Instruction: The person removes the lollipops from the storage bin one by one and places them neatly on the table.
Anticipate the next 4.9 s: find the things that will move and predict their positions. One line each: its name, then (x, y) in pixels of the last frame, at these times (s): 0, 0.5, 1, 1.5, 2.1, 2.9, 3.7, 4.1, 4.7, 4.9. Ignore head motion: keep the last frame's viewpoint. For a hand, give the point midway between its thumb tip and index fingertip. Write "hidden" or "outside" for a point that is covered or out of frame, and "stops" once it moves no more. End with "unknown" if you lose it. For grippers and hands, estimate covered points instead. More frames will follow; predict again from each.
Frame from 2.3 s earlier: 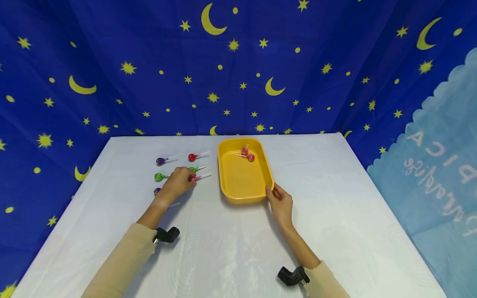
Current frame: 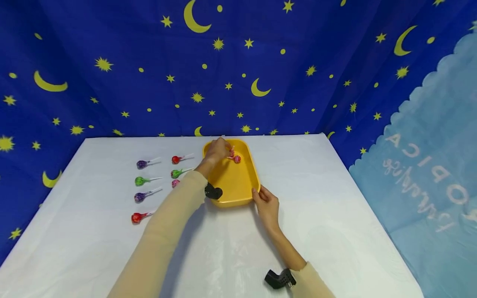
pink lollipop: (231, 154) (231, 154) (230, 154) (229, 155) (227, 155) (221, 160) (201, 164) (191, 170) (181, 196) (180, 197)
left hand: (229, 151) (231, 152) (231, 152) (230, 155) (228, 155) (224, 161) (204, 164) (192, 170) (183, 194) (183, 196)

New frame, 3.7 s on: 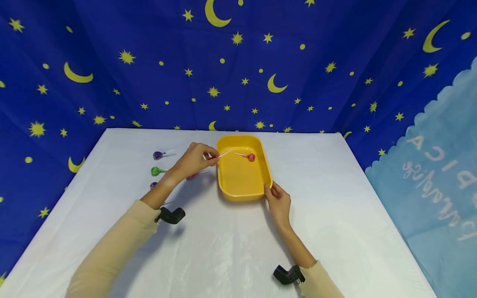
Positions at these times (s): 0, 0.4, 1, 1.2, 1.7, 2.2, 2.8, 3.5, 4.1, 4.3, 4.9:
pink lollipop: (216, 158) (206, 163) (195, 188) (195, 190) stops
left hand: (218, 159) (207, 164) (197, 187) (197, 188) (198, 190) (199, 189) (203, 179) (234, 162) (248, 161) (249, 158) (248, 156)

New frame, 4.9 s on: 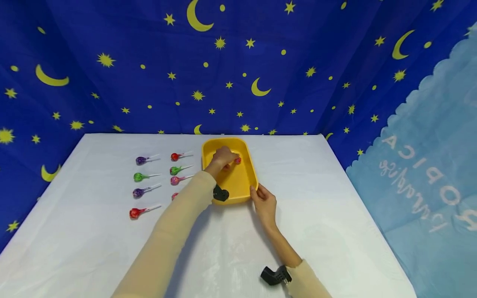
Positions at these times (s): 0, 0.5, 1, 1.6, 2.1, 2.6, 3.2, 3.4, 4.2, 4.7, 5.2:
pink lollipop: (238, 161) (237, 161) (236, 160) (241, 173) (240, 173) (237, 172) (232, 169) (230, 170) (232, 171) (227, 170) (213, 175)
left hand: (233, 159) (236, 161) (235, 160) (233, 164) (238, 171) (235, 175) (231, 170) (229, 170) (229, 173) (225, 173) (211, 178)

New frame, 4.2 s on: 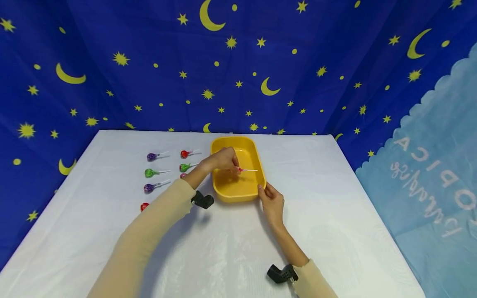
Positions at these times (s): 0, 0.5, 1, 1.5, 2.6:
pink lollipop: (240, 170) (236, 169) (222, 173) (203, 183) (174, 214)
left hand: (237, 171) (233, 171) (220, 176) (201, 186) (172, 216)

